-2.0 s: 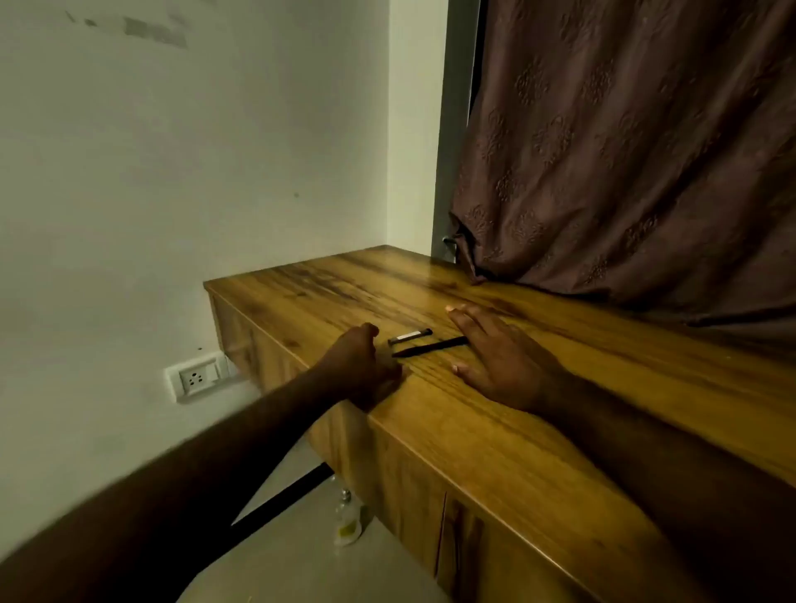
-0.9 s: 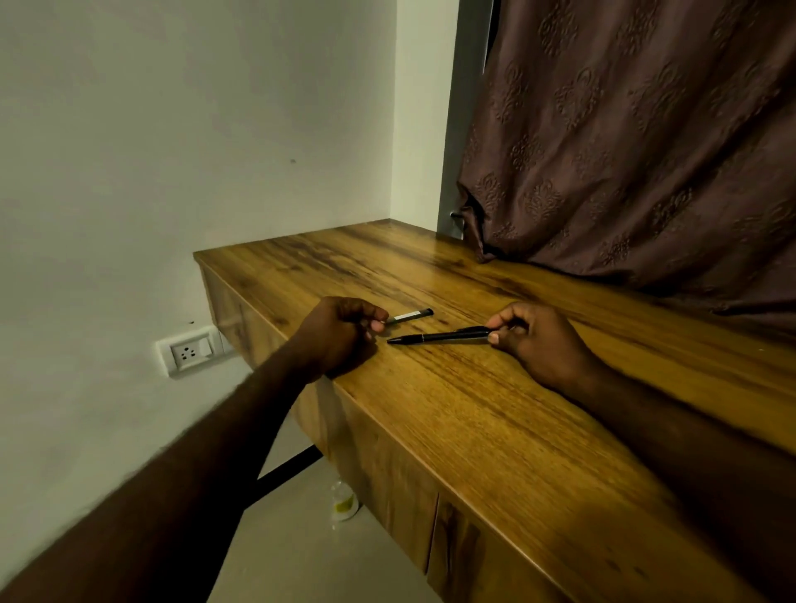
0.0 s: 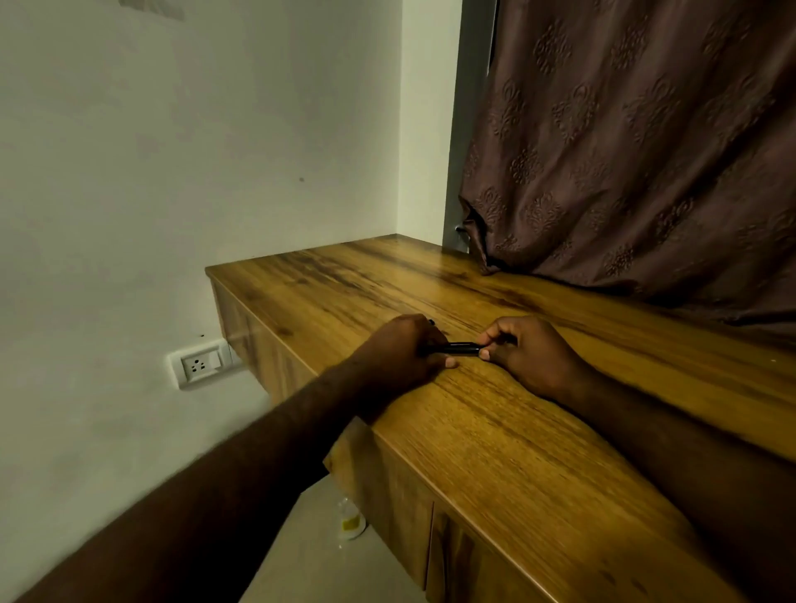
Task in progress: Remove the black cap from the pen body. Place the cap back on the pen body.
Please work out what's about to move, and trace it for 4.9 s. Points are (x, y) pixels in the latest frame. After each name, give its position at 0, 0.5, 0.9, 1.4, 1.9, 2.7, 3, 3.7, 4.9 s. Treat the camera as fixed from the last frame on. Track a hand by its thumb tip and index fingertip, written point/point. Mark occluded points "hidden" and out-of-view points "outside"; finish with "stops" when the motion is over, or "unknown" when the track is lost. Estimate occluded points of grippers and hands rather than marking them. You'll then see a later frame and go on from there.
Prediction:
small black pencil end cap: (483, 348) (483, 345) (506, 345) (532, 336) (532, 340) stops
left hand: (453, 359)/(446, 342) (444, 346)/(440, 342) stops
right hand: (480, 352)/(476, 346) (484, 346)/(482, 347) (512, 342)/(506, 343) (534, 338)/(534, 340) (536, 338)/(536, 337) (534, 341)/(537, 328) (533, 342)/(537, 328) (542, 316)/(540, 319) (488, 344)/(487, 348)

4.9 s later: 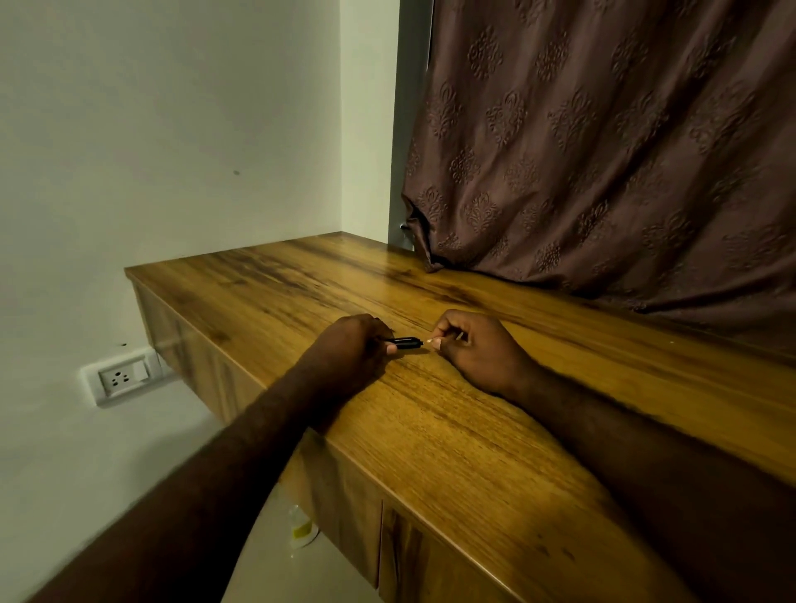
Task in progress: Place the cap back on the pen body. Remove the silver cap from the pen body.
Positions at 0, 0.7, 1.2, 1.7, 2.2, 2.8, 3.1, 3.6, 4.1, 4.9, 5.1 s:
black mechanical pencil: (393, 342) (397, 343) (394, 352) (374, 364) (379, 361) (399, 360) stops
translucent pencil lead case: hidden hidden hidden (356, 326) (361, 325) (383, 307) (424, 338) (417, 334) (418, 336) (406, 329) (406, 327)
tiny silver-white eraser plug: (429, 342) (479, 354) (479, 354) hidden hidden hidden hidden hidden hidden hidden hidden
small black lead case cap: hidden hidden hidden (376, 321) (375, 322) (402, 298) (443, 336) (438, 334) (442, 335) hidden hidden
left hand: (393, 342)/(394, 343) (391, 343)/(392, 335) (390, 346)/(393, 337) (316, 310)/(319, 307) (355, 328)/(349, 334) (365, 304)/(374, 308) (408, 331)/(412, 334) (411, 341)/(414, 342) (411, 341)/(407, 353) (395, 335)/(400, 327) (393, 331)/(399, 324)
right hand: (433, 340)/(432, 344) (482, 353)/(479, 352) (481, 338)/(476, 341) (427, 360)/(421, 340) (420, 355)/(416, 350) (434, 325)/(431, 313) (442, 320)/(437, 326) (437, 333)/(436, 326) (442, 338)/(438, 327) (454, 354)/(449, 352) (458, 351)/(451, 350)

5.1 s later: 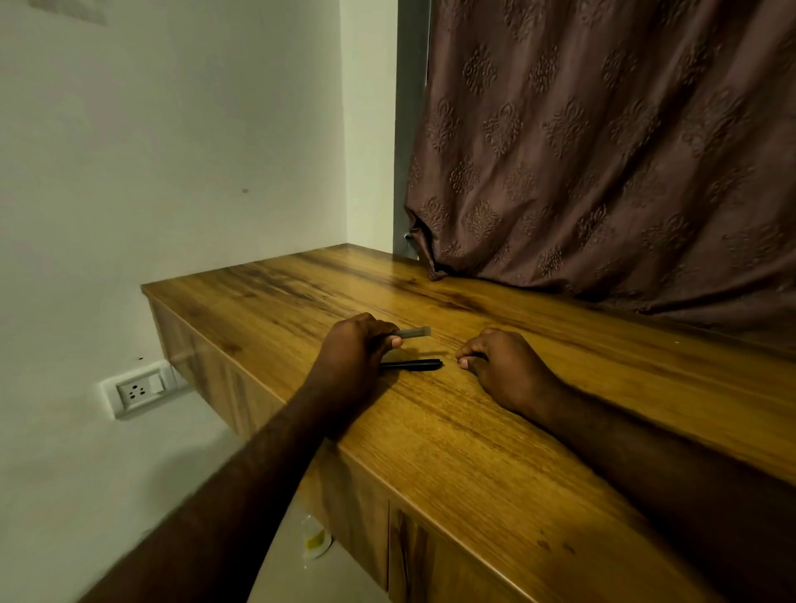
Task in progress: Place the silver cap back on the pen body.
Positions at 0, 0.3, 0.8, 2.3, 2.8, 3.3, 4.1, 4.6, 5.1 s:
translucent pencil lead case: (409, 333) (406, 332) (399, 323) (430, 338) (432, 341) (433, 340) (424, 331) (420, 332) (406, 312)
left hand: (397, 337)/(403, 330) (396, 335)/(400, 326) (387, 326)/(396, 322) (412, 334)/(411, 335) (417, 338)/(415, 338) (415, 338)/(413, 337) (411, 335)/(413, 331) (409, 340)/(413, 332) (413, 351)/(403, 319)
right hand: (461, 356)/(455, 354) (481, 328)/(476, 327) (429, 336)/(425, 333) (445, 340)/(435, 356) (445, 341)/(436, 360) (444, 340)/(435, 359) (457, 325)/(448, 334) (460, 332)/(457, 334) (493, 315)/(488, 324)

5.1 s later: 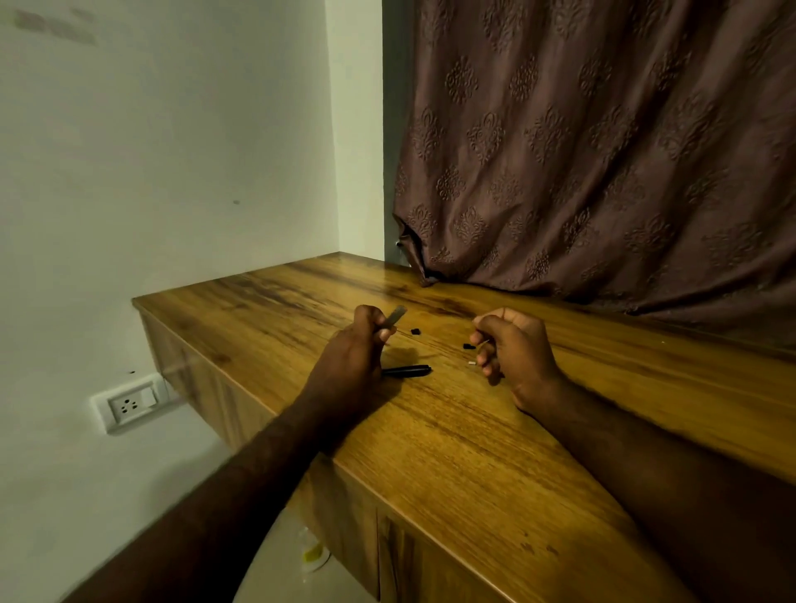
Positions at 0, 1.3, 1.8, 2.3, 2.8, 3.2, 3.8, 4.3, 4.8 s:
translucent pencil lead case: (392, 320) (365, 340) (366, 339) (364, 339) (363, 340) (363, 335) (360, 327) (365, 319) (368, 320)
small black lead case cap: (415, 332) (415, 332) (415, 332) (415, 332) (415, 332) (415, 332) hidden hidden (386, 312)
left hand: (401, 358)/(389, 326) (357, 338)/(355, 337) (357, 339)/(357, 339) (356, 338)/(356, 338) (356, 340)/(354, 339) (353, 337)/(354, 340) (352, 327)/(353, 330) (356, 321)/(358, 320) (355, 324)/(362, 323)
right hand: (479, 320)/(474, 329) (457, 329)/(454, 335) (506, 324)/(505, 327) (475, 357)/(473, 353) (477, 366)/(472, 360) (488, 334)/(485, 340) (414, 327)/(416, 324) (395, 300)/(388, 293) (389, 311)/(382, 304)

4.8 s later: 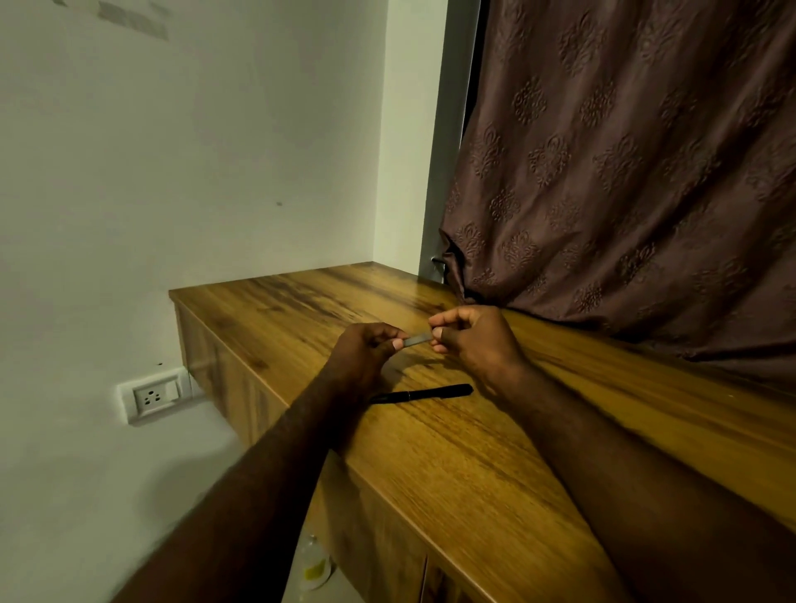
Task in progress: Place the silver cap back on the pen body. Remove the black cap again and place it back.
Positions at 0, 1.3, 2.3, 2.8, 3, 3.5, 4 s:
black mechanical pencil: (420, 394) (420, 394) (420, 394) (420, 394) (420, 394) (443, 391) (448, 388)
translucent pencil lead case: (414, 339) (412, 334) (403, 362) (408, 364) (405, 362) hidden hidden
small black lead case cap: (434, 333) (427, 324) (417, 359) (422, 362) (418, 360) hidden hidden
left hand: (400, 342)/(407, 341) (399, 337)/(401, 341) (392, 361)/(398, 353) (396, 358)/(398, 355) (399, 348)/(392, 353) (440, 384)/(428, 373) (452, 390)/(445, 388)
right hand: (437, 332)/(430, 324) (428, 321)/(432, 318) (498, 366)/(490, 360) (515, 387)/(510, 388) (530, 374)/(525, 377) (526, 393)/(537, 402) (522, 397)/(540, 408)

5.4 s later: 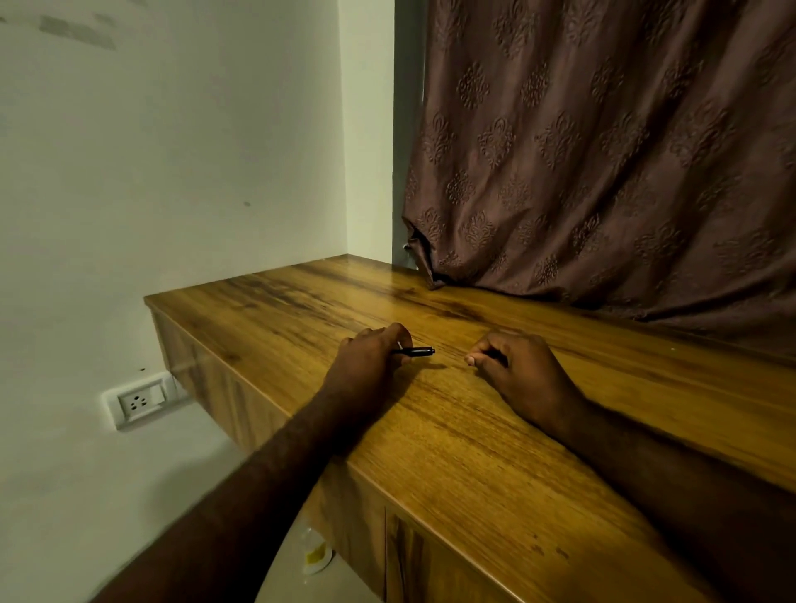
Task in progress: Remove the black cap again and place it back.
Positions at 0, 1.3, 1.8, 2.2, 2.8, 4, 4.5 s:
black mechanical pencil: (403, 352) (400, 350) (407, 354) (413, 357) (419, 359) (415, 350) (411, 348)
left hand: (409, 359)/(412, 347) (406, 355)/(408, 344) (411, 358)/(416, 347) (421, 361)/(427, 352) (427, 364)/(429, 359) (421, 353)/(422, 342) (424, 351)/(425, 338)
right hand: (468, 355)/(468, 359) (469, 355)/(469, 359) (463, 361)/(465, 364) (461, 361)/(462, 364) (456, 359)/(454, 363) (460, 356)/(451, 339) (488, 360)/(489, 364)

